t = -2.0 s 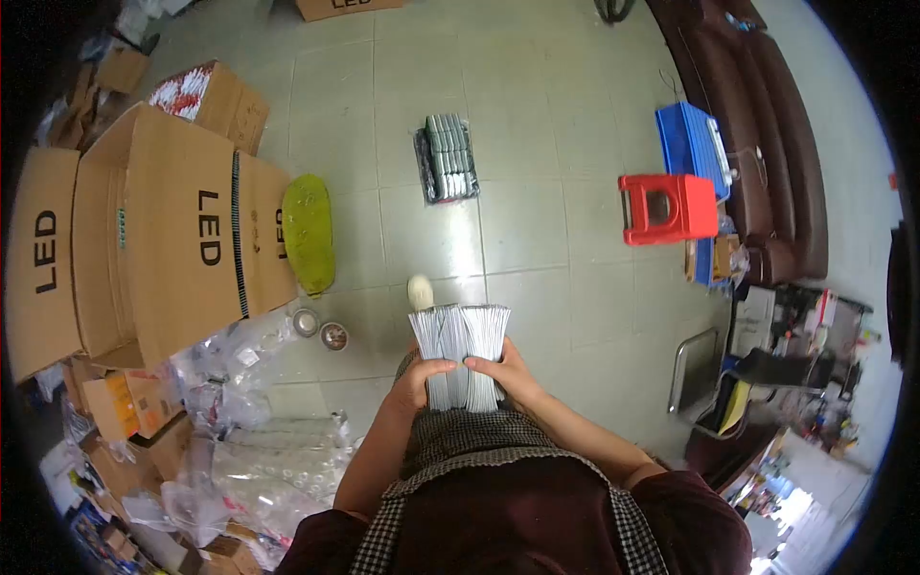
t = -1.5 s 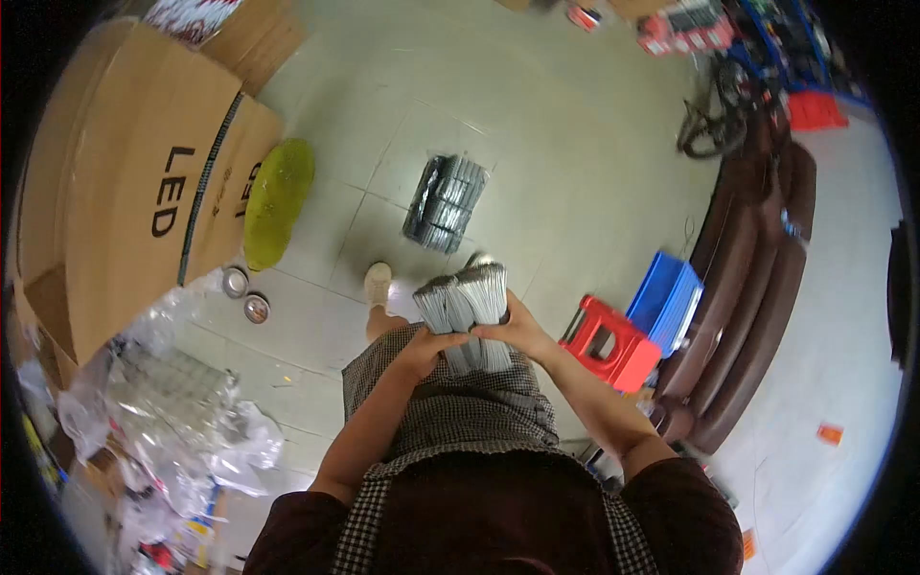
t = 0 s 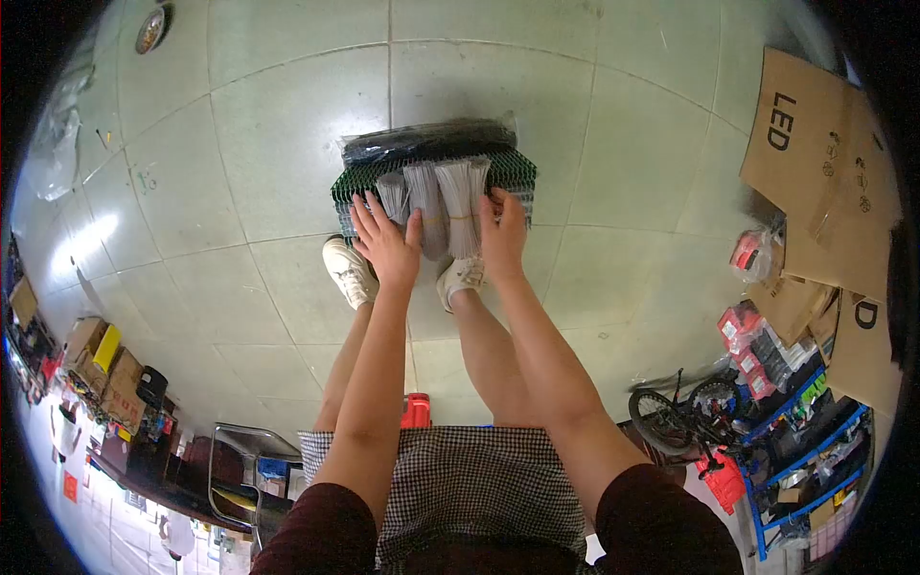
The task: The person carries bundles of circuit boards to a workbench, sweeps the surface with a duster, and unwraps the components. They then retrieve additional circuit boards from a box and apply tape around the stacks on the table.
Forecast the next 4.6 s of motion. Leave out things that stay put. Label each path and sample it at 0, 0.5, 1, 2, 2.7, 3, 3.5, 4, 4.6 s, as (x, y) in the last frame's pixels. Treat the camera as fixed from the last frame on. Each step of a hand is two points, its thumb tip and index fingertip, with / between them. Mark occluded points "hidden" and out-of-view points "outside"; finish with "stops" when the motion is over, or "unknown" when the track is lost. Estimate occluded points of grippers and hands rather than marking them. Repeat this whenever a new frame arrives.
bundles of white wires: (436, 206) (430, 206) (426, 211) (438, 213) (220, 475) hidden hidden hidden hidden
wrapped stack of green circuit boards with black bag: (434, 167) (431, 175) (433, 183) (443, 189) (245, 390) (132, 555) hidden hidden hidden
left hand: (416, 211)/(370, 193) (389, 203)/(361, 182) (320, 209)/(315, 197) (341, 189)/(360, 189) (166, 411)/(176, 393) (139, 556)/(134, 557) unknown
right hand: (490, 197)/(501, 192) (529, 155)/(507, 162) (527, 157)/(503, 164) (519, 152)/(495, 160) (198, 389)/(201, 384) unknown

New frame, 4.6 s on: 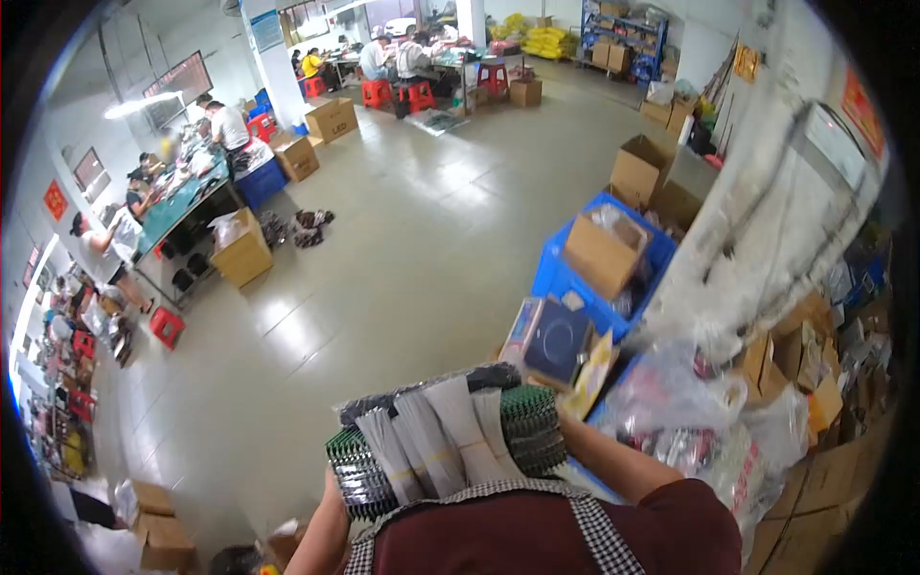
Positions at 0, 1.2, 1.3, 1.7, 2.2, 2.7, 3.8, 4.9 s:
bundles of white wires: (434, 438) (512, 92) (521, 86) (553, 76) (574, 63) (581, 57) (531, 38) (472, 29)
wrapped stack of green circuit boards with black bag: (444, 437) (514, 101) (523, 94) (554, 82) (572, 68) (580, 61) (531, 40) (472, 31)
left hand: (345, 434)/(365, 430) (483, 91)/(490, 94) (495, 82)/(502, 86) (529, 76)/(534, 80) (554, 60)/(558, 64) (563, 56)/(566, 58) (522, 40)/(523, 40) (462, 33)/(463, 33)
right hand: (528, 376)/(500, 394) (551, 106)/(539, 105) (557, 101)/(546, 100) (582, 85)/(573, 82) (593, 73)/(587, 72) (596, 63)/(592, 62) (536, 39)/(534, 40) (478, 28)/(476, 29)

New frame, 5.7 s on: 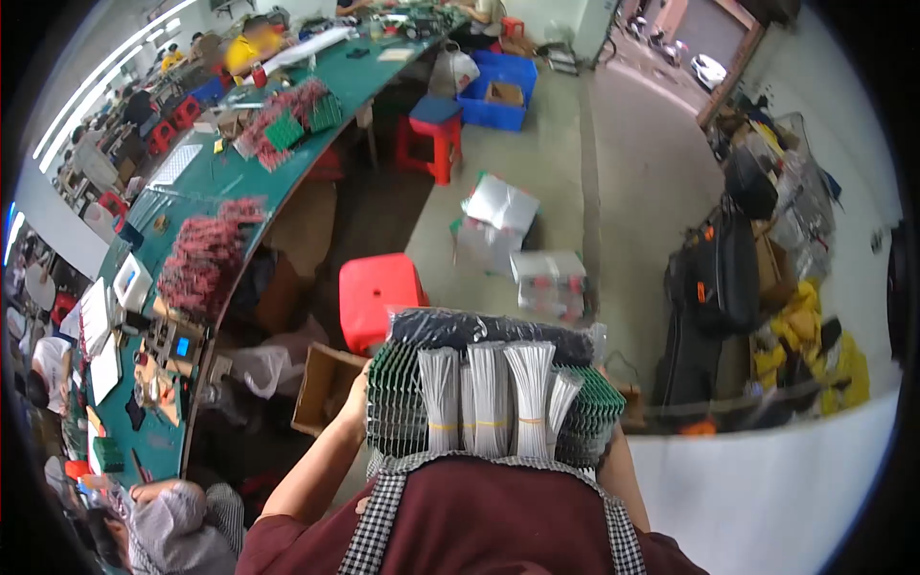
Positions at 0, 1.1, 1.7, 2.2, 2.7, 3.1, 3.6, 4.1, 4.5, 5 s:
bundles of white wires: (494, 401) (434, 74) (397, 46) (381, 39) (372, 34) (343, 42) (333, 50) stops
wrapped stack of green circuit boards with black bag: (493, 394) (432, 93) (399, 64) (383, 54) (376, 48) (348, 51) (339, 59) stops
left hand: (385, 364)/(401, 361) (380, 83)/(386, 83) (349, 62)/(354, 61) (336, 59)/(341, 59) (342, 54)/(348, 55) (323, 62)/(327, 59) (316, 68)/(321, 66) (317, 66)/(321, 65) (316, 66)/(319, 66) (310, 69)/(317, 71)
right hand: (603, 364)/(571, 368) (486, 77)/(470, 81) (445, 44)/(431, 49) (418, 33)/(406, 39) (387, 31)/(382, 37) (352, 32)/(350, 37) (342, 44)/(342, 47) (344, 41)/(344, 44) (345, 37)/(345, 43) (346, 32)/(347, 39)

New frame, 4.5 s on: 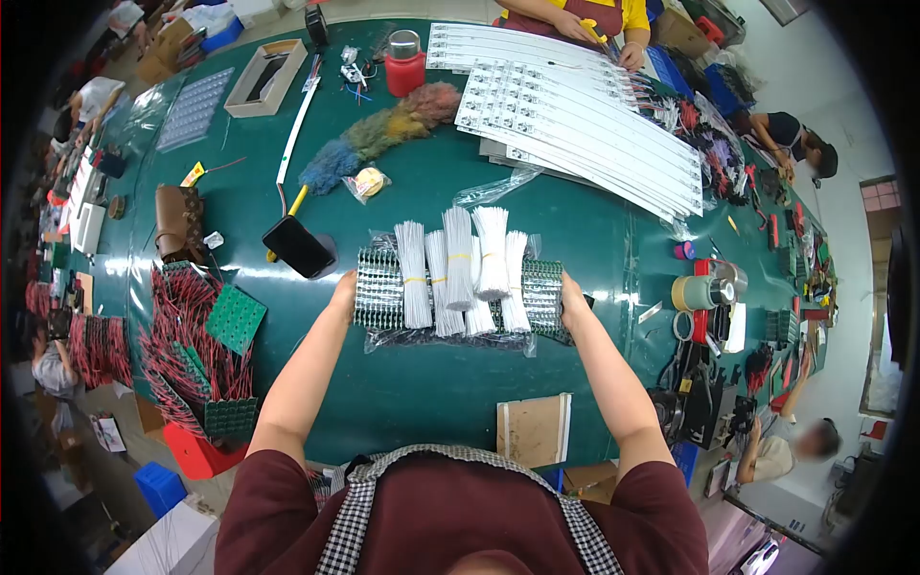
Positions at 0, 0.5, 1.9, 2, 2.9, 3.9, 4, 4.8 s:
stack of circuit boards with red wires: (198, 381) (198, 381) (203, 378) (196, 380) (140, 345) stops
multicolored duster with yellow handle: (368, 138) (368, 138) (368, 138) (368, 138) (368, 138) (253, 155) (242, 240) (319, 421)
left hand: (368, 269)/(382, 270) (353, 257)/(374, 267) (216, 418)/(234, 411) (213, 419)/(231, 414) (121, 367)/(140, 366) (197, 456)/(206, 451) (216, 466)/(225, 461) (250, 447)/(251, 447)
right hand: (559, 263)/(538, 271) (573, 263)/(555, 271) (219, 334)/(228, 313) (205, 338)/(226, 323) (153, 327)/(182, 330) (186, 286)/(198, 270) (179, 382)/(189, 366) (341, 507)/(344, 491)

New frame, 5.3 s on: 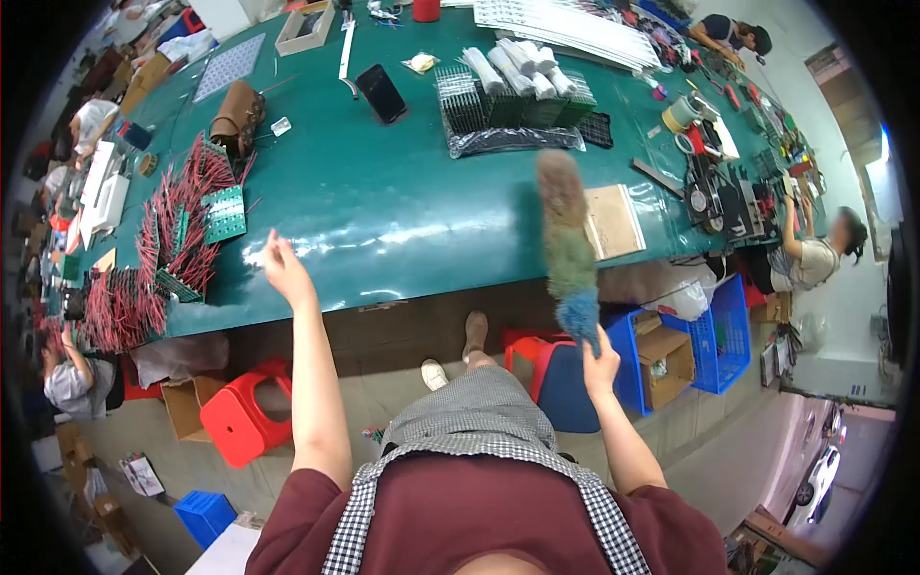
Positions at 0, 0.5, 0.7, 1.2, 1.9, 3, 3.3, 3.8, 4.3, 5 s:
multicolored duster with yellow handle: (571, 259) (384, 256) (364, 178) (454, 216) (481, 241) (424, 117) (369, 168) (396, 314) (425, 271) (627, 208)
black smartphone: (381, 93) (381, 93) (381, 93) (381, 93) (380, 93) (283, 106) stops
left hand: (278, 243)/(280, 243) (173, 457)/(177, 443) (260, 509)/(255, 495) (189, 428)/(175, 422) (388, 97)/(371, 91) (347, 220)/(327, 217) (303, 237)/(307, 239) (200, 268)/(202, 265) (270, 160)/(269, 161) (508, 205)/(498, 201)
right hand: (583, 341)/(594, 322) (489, 284)/(463, 264) (425, 220)/(407, 205) (529, 279)/(509, 258) (558, 308)/(547, 276) (447, 184)/(446, 156) (423, 218)/(415, 190) (484, 312)/(452, 304) (475, 289)/(455, 283) (648, 279)/(654, 250)

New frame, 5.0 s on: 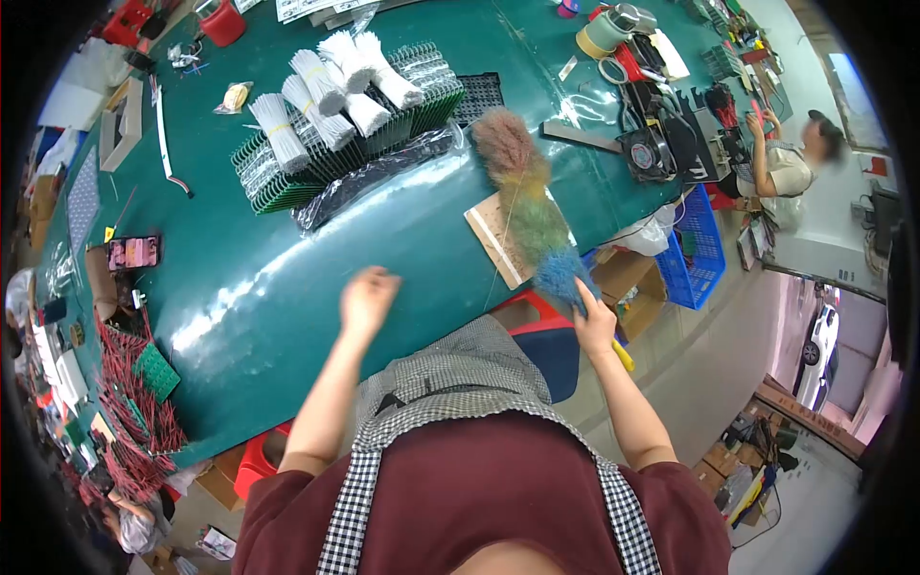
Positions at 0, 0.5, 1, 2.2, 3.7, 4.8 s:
multicolored duster with yellow handle: (538, 226) (553, 220) (504, 274) (584, 185) (657, 178) (558, 170)
wooden board with white edges: (506, 241) (506, 241) (506, 241) (532, 235) (306, 324) (306, 324)
dark flat metal bar: (581, 137) (581, 137) (581, 137) (581, 137) (581, 137) (436, 303)
left hand: (385, 281)/(374, 273) (350, 330)/(363, 333) (175, 335)/(175, 340) (529, 276)/(514, 277) (469, 229)/(460, 207) (432, 328)/(414, 322)
right hand: (577, 311)/(580, 279) (593, 308)/(595, 278) (590, 340)/(569, 312) (646, 243)/(637, 217) (683, 269)/(694, 247) (565, 258)/(568, 229)

